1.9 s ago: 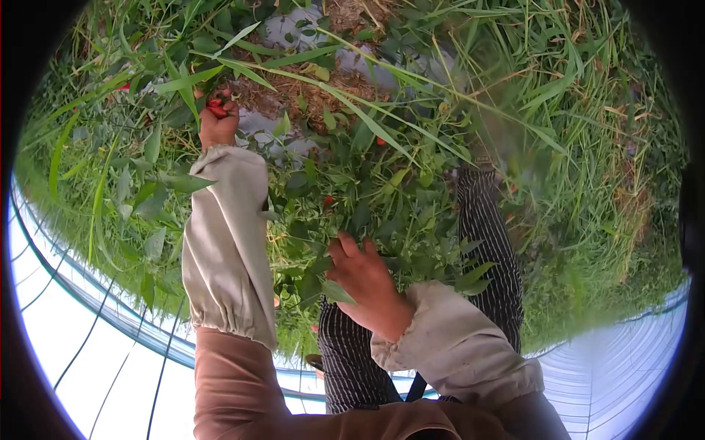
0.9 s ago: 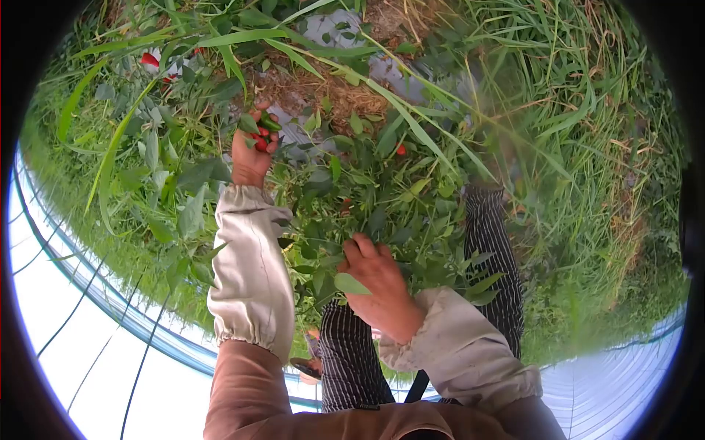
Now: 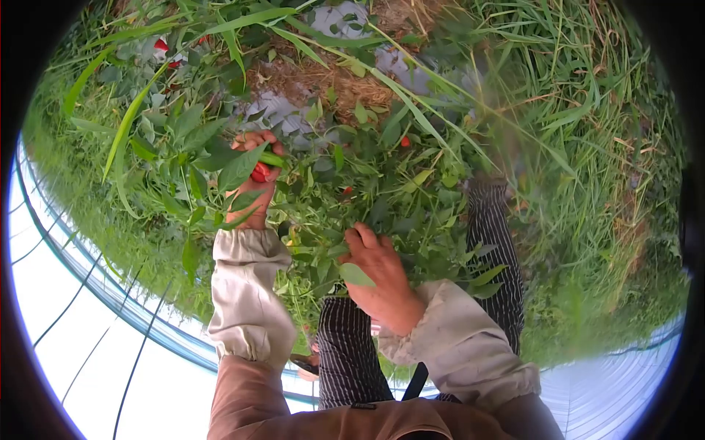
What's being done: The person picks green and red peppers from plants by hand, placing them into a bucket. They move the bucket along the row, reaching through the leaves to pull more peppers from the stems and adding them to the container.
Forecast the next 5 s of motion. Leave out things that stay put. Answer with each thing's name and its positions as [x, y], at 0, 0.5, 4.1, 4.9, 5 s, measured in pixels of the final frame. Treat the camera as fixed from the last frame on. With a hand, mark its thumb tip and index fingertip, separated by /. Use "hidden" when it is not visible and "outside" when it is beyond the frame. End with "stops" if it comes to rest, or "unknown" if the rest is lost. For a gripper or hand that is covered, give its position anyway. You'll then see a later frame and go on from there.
handful of red and green peppers: [263, 167] [213, 325] hidden hidden hidden
left hand: [246, 144]/[255, 140] [197, 319]/[201, 304] [297, 379]/[299, 373] [299, 375]/[301, 371] [299, 374]/[302, 370]
right hand: [349, 270]/[351, 259] [361, 278]/[344, 255] unknown

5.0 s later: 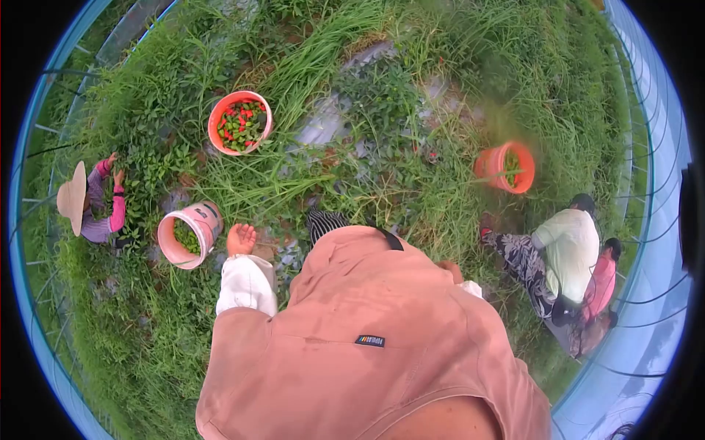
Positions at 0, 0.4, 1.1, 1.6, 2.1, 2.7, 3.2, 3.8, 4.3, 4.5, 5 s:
orange bucket of red and green peppers: [240, 123] [240, 123] [240, 123] [240, 123] [240, 123] [240, 123] [240, 123] [242, 124] [225, 90] [232, 59] [309, 2]
left hand: [237, 223]/[241, 223] [235, 197]/[239, 198] [223, 159]/[227, 161] [210, 180]/[213, 181] [217, 171]/[221, 172] [236, 117]/[240, 118] [255, 117]/[259, 119] [265, 126]/[269, 125] [234, 92]/[236, 93] [239, 66]/[237, 67] outside

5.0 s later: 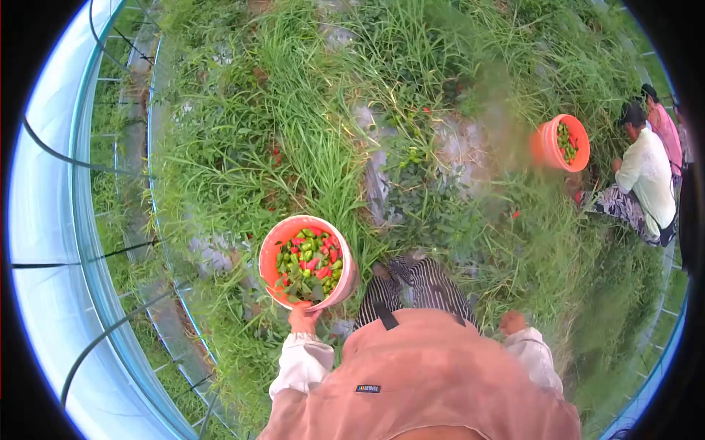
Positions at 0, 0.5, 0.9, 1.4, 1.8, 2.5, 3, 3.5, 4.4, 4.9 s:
orange bucket of red and green peppers: [307, 263] [291, 129] [301, 82] [303, 88] [298, 92] [296, 96] [307, 95] stops
bunch of green peppers with one red pepper: hidden hidden hidden hidden hidden hidden hidden hidden [366, 145] [378, 182]
left hand: [306, 301]/[305, 299] [277, 173]/[277, 165] [283, 100]/[283, 101] [284, 113]/[283, 109] [276, 113]/[271, 112] [267, 104]/[264, 105] [283, 104]/[276, 97] [295, 104]/[298, 86] [359, 141]/[363, 144] [374, 178]/[374, 175]
right hand: [500, 321]/[499, 323] [466, 339]/[466, 340] [392, 301]/[391, 300] [366, 229]/[367, 228] [358, 217]/[364, 217] [386, 224]/[387, 228] [386, 204]/[390, 205] [379, 191]/[382, 187] [368, 165]/[377, 159] [376, 180]/[376, 185]

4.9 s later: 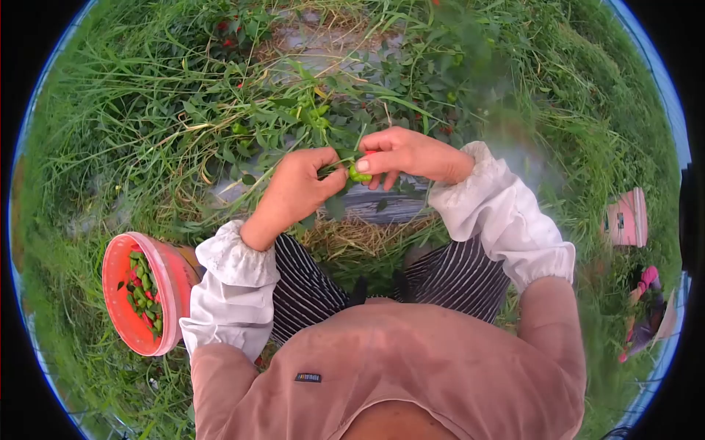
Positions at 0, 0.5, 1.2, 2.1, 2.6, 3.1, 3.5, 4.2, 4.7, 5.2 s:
bunch of green peppers with one red pepper: [361, 168] hidden hidden [393, 153] [379, 157] [376, 166] [373, 165] [370, 163] [368, 152] [369, 141]
left hand: [345, 176]/[336, 177] [391, 231]/[382, 231] [422, 217]/[427, 195] [377, 118]/[407, 126] [384, 125]/[398, 126] [392, 143]/[392, 135] [387, 140]/[389, 135] [382, 137]/[384, 134] [351, 104]/[395, 123] [372, 116]/[382, 107]
right hand: [355, 164]/[367, 177] [405, 235]/[411, 247] [486, 56]/[496, 61] [405, 149]/[403, 115] [490, 35]/[502, 38] [455, 56]/[455, 58] [481, 48]/[470, 38] [447, 56]/[453, 59] [375, 138]/[371, 123] [417, 53]/[421, 55]

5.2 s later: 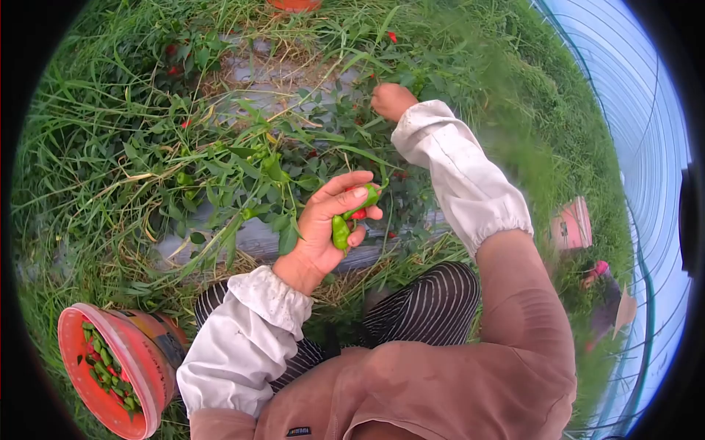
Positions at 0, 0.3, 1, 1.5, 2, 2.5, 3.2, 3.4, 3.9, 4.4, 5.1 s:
bunch of green peppers with one red pepper: [352, 214] [344, 205] [342, 210] [365, 225] [348, 266] [98, 386] hidden hidden hidden hidden hidden
handful of green peppers: hidden hidden hidden hidden hidden hidden [421, 148] [474, 137] [393, 147] [409, 139] [376, 187]
left hand: [358, 189]/[363, 175] [357, 183]/[360, 172] [353, 186]/[356, 177] [363, 189]/[380, 186] [338, 233]/[349, 227] [73, 380]/[70, 364] [207, 254]/[200, 232] [376, 235]/[371, 220] [396, 160]/[366, 130] [366, 188]/[365, 184] [358, 210]/[349, 212]
right hand: [380, 99]/[383, 100] [428, 93]/[430, 94] [433, 130]/[429, 119] [420, 171]/[406, 161] [356, 258]/[353, 185] [425, 146]/[420, 149] [434, 138]/[431, 141] [477, 126]/[472, 128] [395, 147]/[388, 140] [402, 143]/[404, 141] [377, 190]/[381, 180]

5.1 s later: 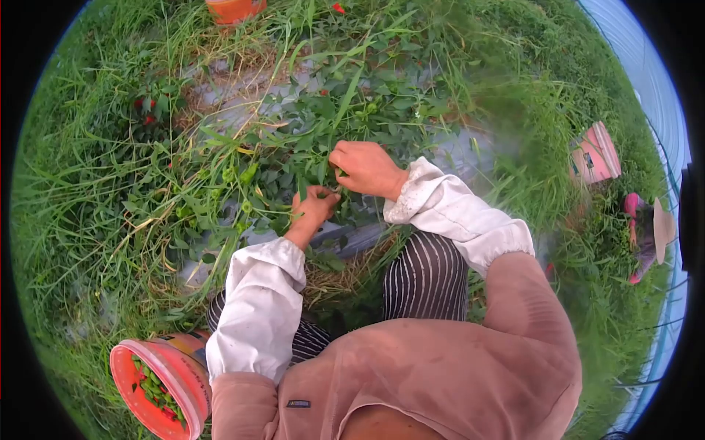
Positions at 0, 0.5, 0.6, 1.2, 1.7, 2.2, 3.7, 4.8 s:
handful of green peppers: [339, 172] [374, 114] [376, 117] [388, 138] [142, 417] hidden hidden hidden
small green pepper: hidden hidden hidden hidden hidden hidden [379, 101] [426, 90]
left hand: [338, 196]/[332, 199] [333, 210]/[322, 207] [334, 209]/[325, 209] [333, 209]/[328, 211] [334, 211]/[327, 209] [325, 212]/[317, 209] [330, 217]/[327, 214] [337, 217]/[331, 213]
right hand: [341, 174]/[341, 162] [378, 121]/[381, 114] [373, 122]/[376, 115] [385, 121]/[369, 131] [110, 396]/[128, 384] [386, 83]/[386, 80] [373, 92]/[372, 97] [410, 87]/[421, 88]

